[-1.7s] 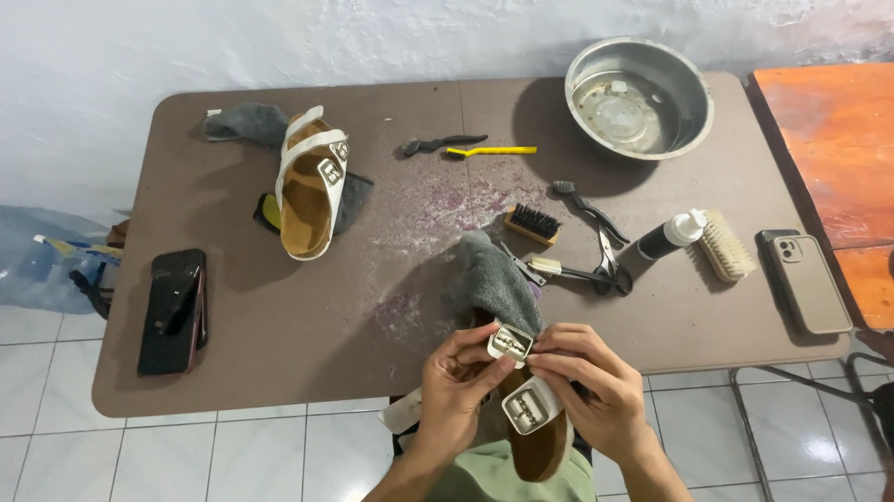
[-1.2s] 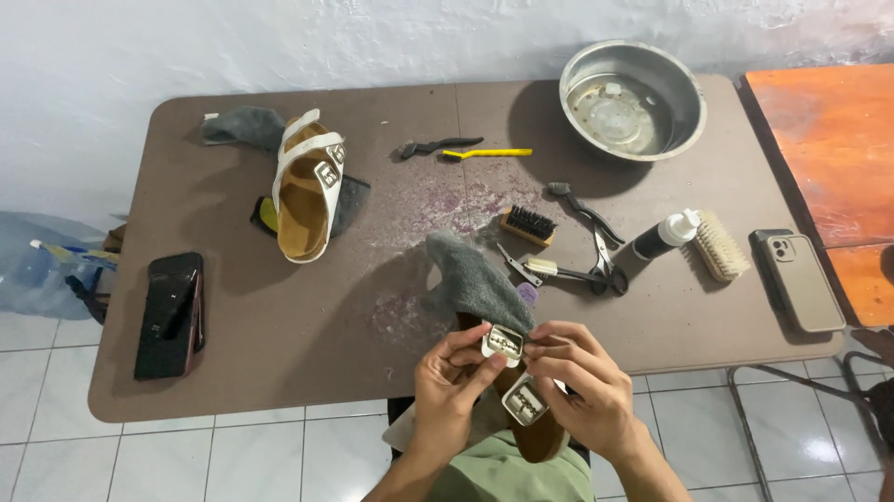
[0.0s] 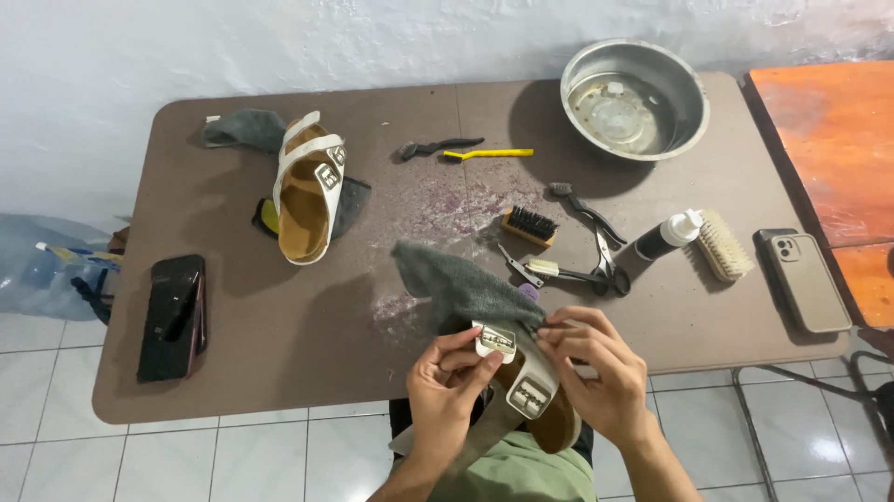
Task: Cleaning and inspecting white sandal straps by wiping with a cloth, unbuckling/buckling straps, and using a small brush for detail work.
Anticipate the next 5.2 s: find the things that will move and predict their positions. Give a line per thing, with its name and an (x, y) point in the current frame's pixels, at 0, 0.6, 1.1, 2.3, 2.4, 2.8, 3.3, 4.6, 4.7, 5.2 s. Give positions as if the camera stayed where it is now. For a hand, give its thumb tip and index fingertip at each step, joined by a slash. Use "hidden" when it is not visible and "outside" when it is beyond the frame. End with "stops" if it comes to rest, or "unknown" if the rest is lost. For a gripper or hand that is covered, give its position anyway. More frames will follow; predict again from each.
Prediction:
white two-strap buckle sandal: (520, 383) (517, 391) (505, 373) (515, 385) (515, 384) (512, 372) (512, 351) (487, 334) (496, 330) (483, 329)
grey-green cleaning cloth: (468, 290) (470, 298) (450, 298) (465, 296) (463, 296) (490, 291) (509, 274) (600, 422) (555, 417) (517, 388)
left hand: (497, 359)/(482, 334) (505, 358)/(488, 331) (513, 375)/(494, 351) (498, 357)/(481, 329) (498, 356)/(481, 328) (476, 344)/(465, 309) (514, 365)/(465, 296) (463, 347)/(475, 333) (486, 357)/(497, 338) (481, 345)/(481, 319)
right hand: (538, 348)/(550, 354) (522, 374)/(538, 379) (530, 365)/(555, 333) (514, 367)/(531, 337) (514, 361)/(531, 335) (576, 333)/(583, 319) (576, 324)/(580, 316) (631, 375)/(641, 374) (557, 366)/(554, 358) (526, 353)/(517, 336)

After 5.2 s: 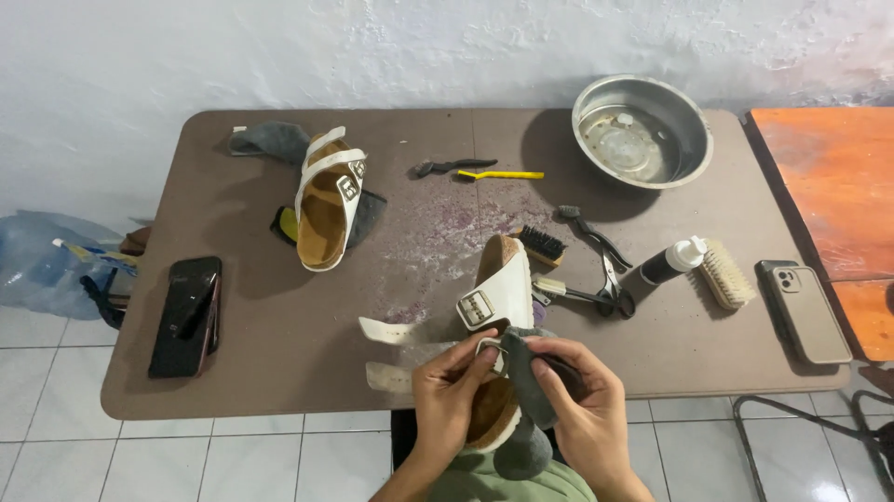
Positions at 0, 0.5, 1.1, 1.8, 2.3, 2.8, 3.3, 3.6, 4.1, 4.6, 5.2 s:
white two-strap buckle sandal: (496, 339) (502, 345) (500, 354) (493, 362) (491, 365) (490, 372) (500, 373) (504, 370) (510, 373) (514, 387) (516, 374)
grey-green cleaning cloth: (528, 397) (535, 382) (530, 393) (523, 394) (523, 397) (526, 380) (540, 401) (540, 394) (550, 397) (554, 397) (561, 393)
left hand: (494, 354)/(493, 330) (502, 353)/(506, 330) (500, 355)/(507, 332) (495, 351)/(501, 328) (496, 349)/(505, 329) (481, 340)/(500, 326) (484, 346)/(506, 334) (494, 359)/(515, 346) (502, 356)/(516, 341) (493, 356)/(501, 333) (531, 378)/(530, 335)
right hand: (538, 363)/(529, 347) (521, 363)/(518, 342) (523, 357)/(513, 348) (511, 360)/(500, 339) (511, 360)/(505, 342) (532, 336)/(525, 314) (512, 378)/(521, 379) (510, 409)/(526, 385) (538, 363)/(549, 357) (535, 353)/(536, 350) (543, 383)/(548, 369)

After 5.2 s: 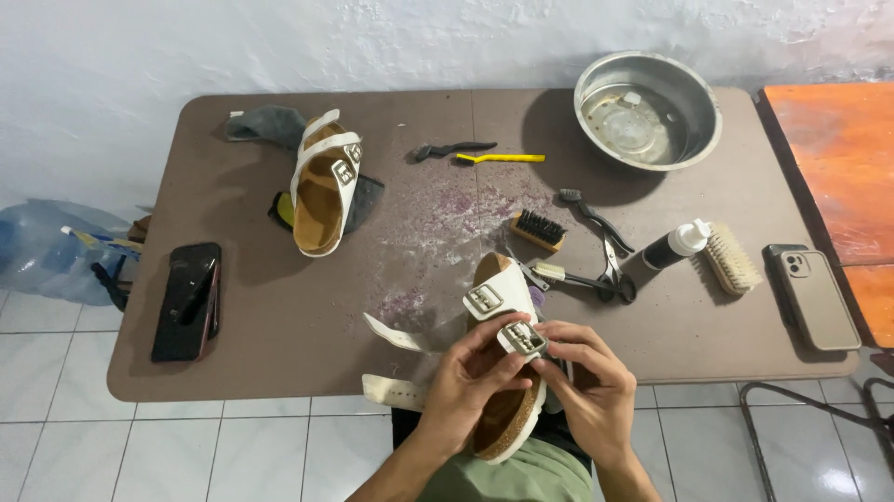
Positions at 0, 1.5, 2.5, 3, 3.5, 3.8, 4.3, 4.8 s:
white two-strap buckle sandal: (508, 357) (493, 335) (514, 365) (508, 357) (495, 338) (499, 349) (495, 384) (507, 396)
grey-green cleaning cloth: (553, 376) (557, 355) (562, 372) (559, 361) (553, 354) (551, 342) (547, 342) (542, 319)
left hand: (523, 361)/(524, 319) (528, 370)/(515, 348) (527, 355)/(511, 335) (526, 354)/(508, 333) (512, 349)/(507, 333) (508, 350)/(504, 327) (482, 346)/(505, 341) (507, 362)/(528, 337)
right hand: (536, 367)/(541, 352) (543, 372)/(552, 346) (578, 337)/(580, 338) (544, 359)/(549, 357) (535, 365)/(547, 365) (524, 365)/(533, 369) (523, 364)/(528, 357) (545, 362)/(545, 357)

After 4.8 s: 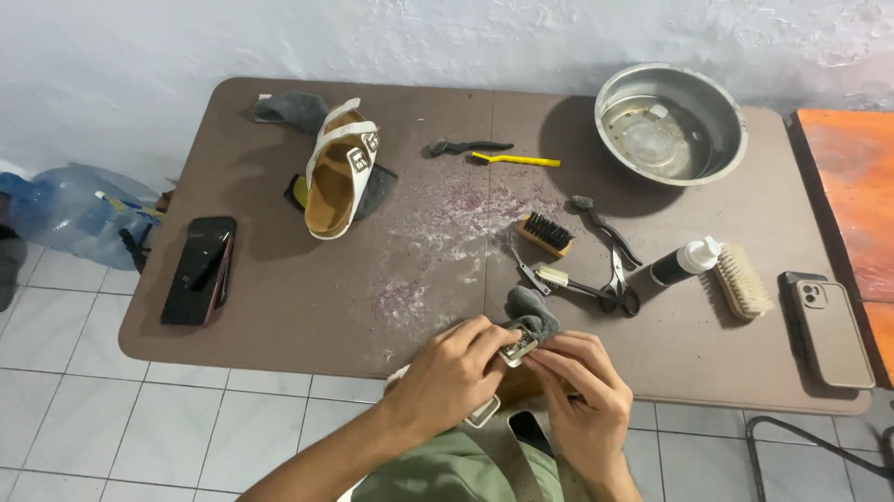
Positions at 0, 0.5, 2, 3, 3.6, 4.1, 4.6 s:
white two-strap buckle sandal: (489, 390) (486, 392) (483, 386) (487, 401) (461, 335) (425, 324) (424, 323)
grey-green cleaning cloth: (531, 318) (523, 322) (534, 314) (532, 318) (598, 336) (653, 351) (576, 324)
left hand: (494, 358)/(517, 335) (498, 359)/(507, 345) (503, 393)/(498, 352) (485, 360)/(517, 355) (454, 371)/(439, 296) (381, 302)/(422, 287) (383, 302)/(427, 295)
right hand: (530, 360)/(530, 356) (527, 376)/(515, 366) (534, 372)/(531, 373) (563, 351)/(571, 360) unknown

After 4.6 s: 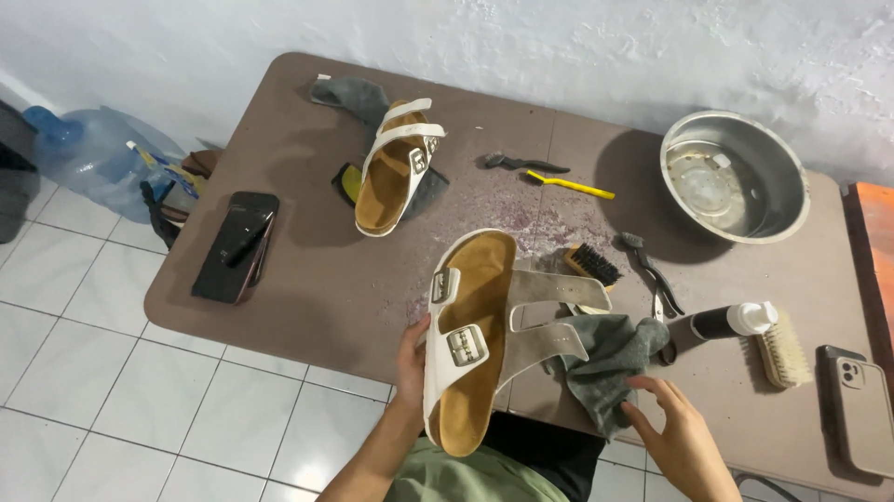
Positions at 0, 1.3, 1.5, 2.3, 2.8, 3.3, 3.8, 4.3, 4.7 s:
white two-strap buckle sandal: (467, 342) (408, 274) (419, 281) (459, 336) (457, 331) (474, 340) (489, 350) (474, 356) (518, 398)
grey-green cleaning cloth: (610, 363) (600, 355) (600, 355) (600, 355) (600, 355) (605, 361) (637, 361) (682, 384) (609, 356)
left hand: (430, 314)/(472, 312) (396, 287)/(392, 253) (410, 299)/(402, 258) (445, 304)/(499, 312) (444, 307)/(506, 313) (443, 303)/(491, 308) (439, 328)/(468, 333) (456, 339)/(479, 350) (504, 361)/(534, 353)
right hand: (626, 408)/(627, 388) (599, 398)/(603, 380) (597, 397)/(601, 381) (599, 393)/(605, 377) (611, 388)/(608, 382) (642, 364)/(646, 365) (701, 364)/(709, 364) (773, 382)/(770, 390) (662, 365)/(656, 367)

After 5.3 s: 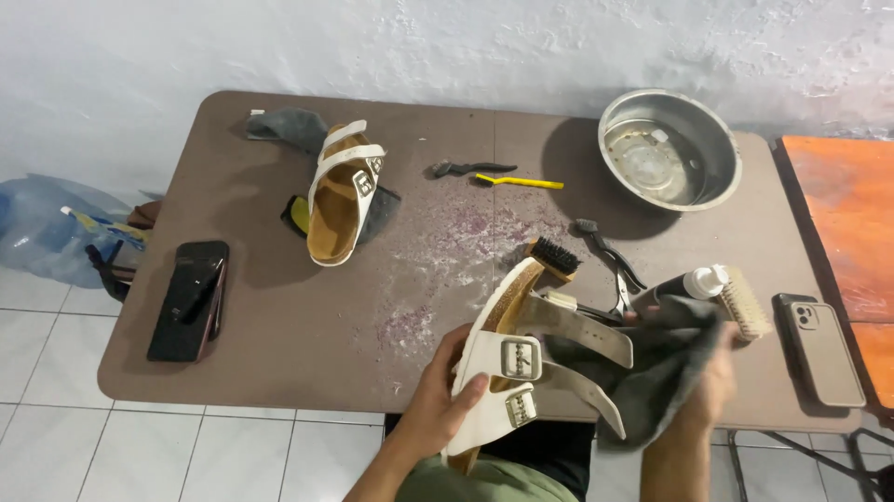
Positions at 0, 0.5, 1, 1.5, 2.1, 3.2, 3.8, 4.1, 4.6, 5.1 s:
white two-strap buckle sandal: (496, 365) (519, 336) (490, 331) (538, 345) (527, 364) (498, 352) (473, 351) (478, 350) (472, 350) (427, 350)
grey-green cleaning cloth: (664, 365) (551, 401) (575, 372) (571, 390) (577, 389) (582, 389) (591, 388) (600, 386) (613, 377) (616, 353)
left hand: (486, 376)/(482, 325) (524, 381)/(489, 316) (493, 366)/(462, 304) (535, 396)/(507, 326) (516, 375)/(508, 328) (481, 346)/(488, 320) (451, 343)/(462, 318) (457, 343)/(463, 319) (448, 344)/(456, 319) (371, 379)/(413, 362)
right hand: (735, 324)/(663, 307) (580, 338)/(557, 324) (635, 321)/(629, 312) (565, 339)/(556, 332) (577, 335)/(586, 377) (582, 377)/(583, 362) (590, 361)/(618, 364) (606, 356)/(615, 350) (627, 338)/(660, 368) (623, 351)/(650, 312)

